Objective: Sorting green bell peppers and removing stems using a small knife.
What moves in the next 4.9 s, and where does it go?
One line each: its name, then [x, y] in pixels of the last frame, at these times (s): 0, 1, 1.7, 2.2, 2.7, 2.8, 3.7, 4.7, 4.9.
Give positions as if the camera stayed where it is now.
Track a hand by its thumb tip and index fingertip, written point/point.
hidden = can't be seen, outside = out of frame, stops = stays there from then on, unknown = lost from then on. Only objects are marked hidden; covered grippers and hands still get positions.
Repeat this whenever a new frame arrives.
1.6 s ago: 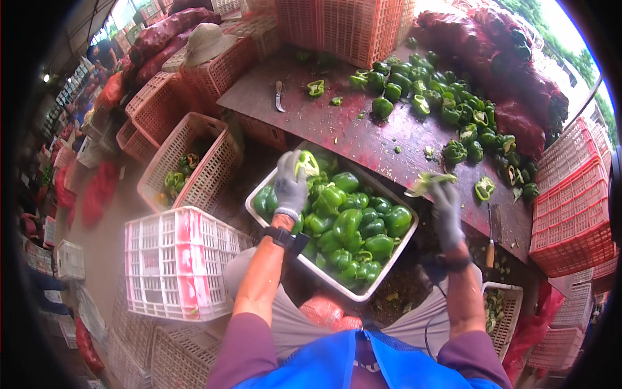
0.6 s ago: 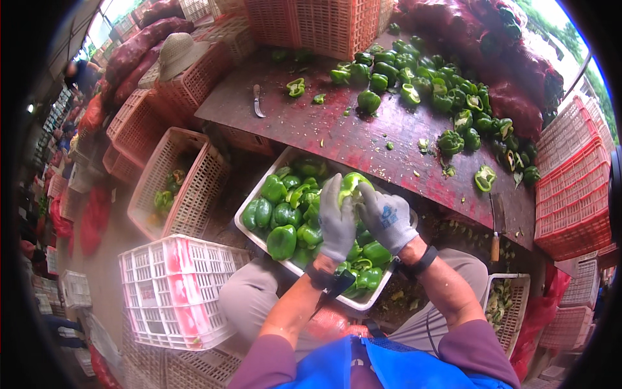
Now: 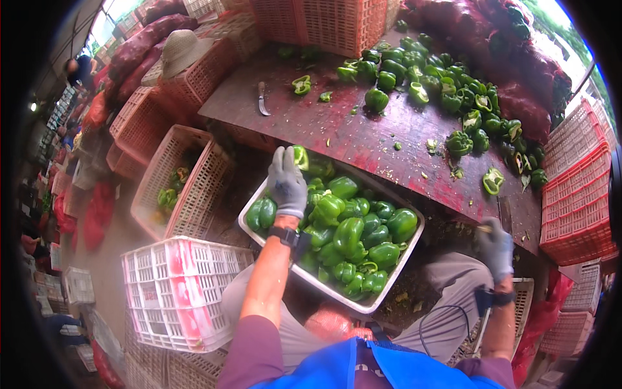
green pepper half: [493, 181] [494, 175] [458, 162] [352, 262] [374, 231] [371, 211] hidden hidden hidden
green pepper half: [472, 121] [472, 121] [472, 121] [472, 121] [472, 121] [472, 121] [472, 121] [464, 165] [461, 167]
small green pepper: [479, 141] [479, 141] [479, 141] [479, 141] [479, 141] [479, 141] [479, 141] [498, 170] [495, 171]
left hand: [297, 169]/[289, 151] [303, 179]/[290, 168] [321, 178]/[327, 174] [347, 239]/[355, 232] [376, 230]/[369, 207] [377, 211]/[368, 187] [368, 195]/[353, 181] [393, 191]/[390, 191] [393, 214]/[395, 213]
right hand: [477, 234]/[480, 227] [494, 183]/[499, 182] [453, 175]/[458, 159] [348, 277]/[349, 262] [391, 282]/[394, 279] [422, 271]/[425, 267] [512, 200]/[514, 192] [463, 166]/[462, 159] [458, 178]/[459, 170]

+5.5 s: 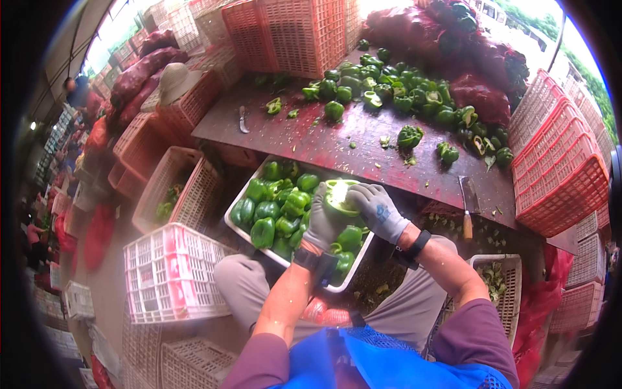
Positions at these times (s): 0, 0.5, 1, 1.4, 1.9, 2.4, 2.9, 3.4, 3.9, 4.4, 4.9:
green pepper half: [341, 196] [334, 221] [342, 228] [329, 227] [286, 231] [253, 236] [262, 232] [261, 240] hidden hidden hidden
large green bell pepper: hidden hidden hidden hidden hidden hidden hidden hidden [350, 91] [375, 112] [369, 77]
left hand: [319, 184]/[347, 182] [336, 224]/[331, 208] [334, 224]/[339, 214] [322, 212]/[330, 207] [270, 219]/[281, 212] [253, 238]/[245, 227] [286, 236]/[268, 225] [296, 246]/[279, 231] [282, 253]/[264, 237] [303, 140]/[292, 129] [302, 146]/[292, 134]
right hand: [355, 215]/[349, 198] [332, 231]/[329, 219] [334, 237]/[335, 238] [357, 232]/[357, 224] [509, 275]/[515, 266] [474, 274]/[476, 269] [470, 272]/[471, 266] [401, 130]/[399, 123] [362, 97]/[360, 85] [399, 127]/[390, 120] [357, 65]/[363, 62]

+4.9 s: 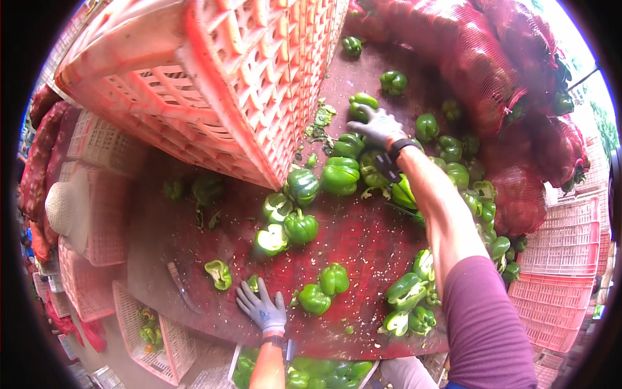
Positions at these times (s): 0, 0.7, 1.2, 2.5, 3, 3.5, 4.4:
large green bell pepper: [340, 176] [340, 176] [396, 258] [382, 270] [382, 270] [382, 270] hidden
green bell pepper: [302, 186] [302, 186] [330, 245] [309, 273] [309, 273] [309, 273] hidden
green bell pepper: hidden [336, 192] [378, 231] [373, 231] [373, 231] [373, 231] hidden
green bell pepper: hidden hidden hidden [431, 243] [426, 244] [404, 318] [328, 384]
right hand: [352, 127]/[360, 110] [368, 275]/[370, 261] [334, 267]/[332, 246] [442, 221]/[444, 211] [428, 256]/[442, 233] [399, 341]/[403, 315] outside/[328, 380]

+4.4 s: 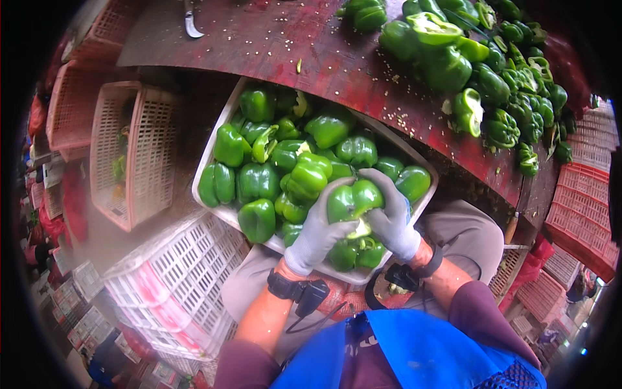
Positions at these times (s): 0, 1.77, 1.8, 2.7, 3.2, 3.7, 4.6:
green bell pepper: [354, 202] [351, 223] [349, 223] [347, 198] [363, 204] [367, 222] [362, 209]
left hand: [354, 228]/[347, 182] [339, 227]/[355, 220] [337, 227]/[352, 219] [333, 209]/[336, 187] [358, 227]/[364, 203] [370, 243]/[365, 211] [361, 235]/[370, 216]
right hand: [371, 212]/[363, 175] [359, 252]/[349, 245] [357, 253]/[347, 246] [396, 198]/[384, 190] [516, 272]/[538, 260] [374, 252]/[367, 240] [381, 214]/[377, 200]

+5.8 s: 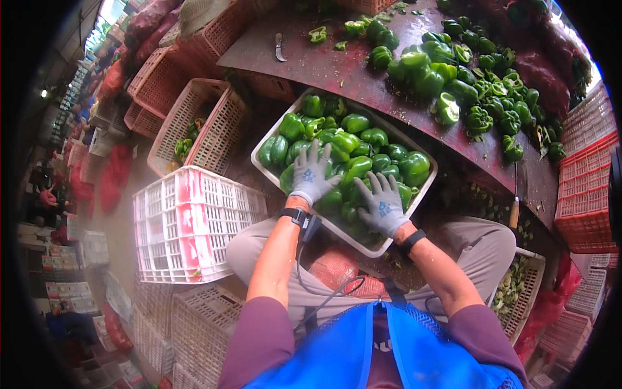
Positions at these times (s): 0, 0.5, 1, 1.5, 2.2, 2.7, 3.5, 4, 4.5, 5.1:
green pepper half: hidden hidden hidden hidden hidden [426, 76] [334, 143] [346, 134] [343, 145] [334, 140]
green pepper half: hidden hidden hidden hidden hidden hidden [420, 98] [430, 85] stops
left hand: [335, 178]/[328, 144] [335, 178]/[322, 149] [335, 176]/[321, 147] [337, 173]/[323, 145] [319, 136]/[321, 130] [345, 140]/[353, 137] [323, 140]/[338, 125] [358, 147]/[327, 111] [338, 145]/[341, 129] [331, 153]/[324, 122]
right hand: [362, 210]/[356, 179] [406, 142]/[410, 126] [419, 95]/[424, 75] [419, 86]/[417, 74] [413, 77]/[431, 67] [421, 80]/[442, 72] [426, 93]/[428, 83] [361, 153]/[355, 126] [357, 161]/[347, 142] [408, 125]/[402, 115]

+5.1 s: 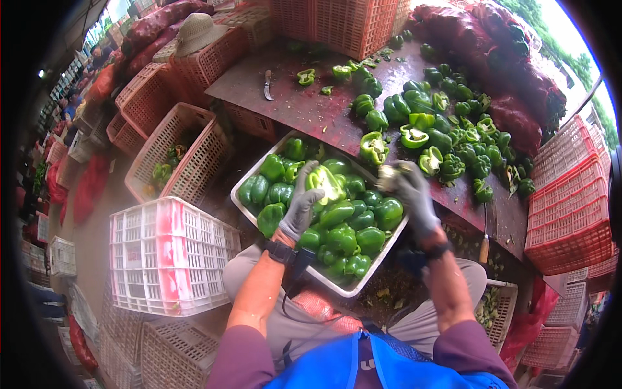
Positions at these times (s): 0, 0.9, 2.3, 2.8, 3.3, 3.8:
green pepper half: [324, 185] [288, 167] hidden hidden hidden hidden
green pepper half: [373, 148] [373, 148] [347, 200] [343, 210] [338, 208] [332, 214]
pepper stem and core: hidden hidden hidden [355, 212] [368, 201] [350, 214]
left hand: [321, 197]/[316, 166] [314, 181]/[310, 161] [356, 204]/[355, 199] [348, 210]/[352, 210] [340, 208]/[338, 202] [335, 221]/[336, 216]
right hand: [394, 176]/[389, 166] [507, 267]/[512, 256] [353, 211]/[355, 200] [350, 217]/[352, 206] [362, 204]/[374, 197] [344, 219]/[350, 208]

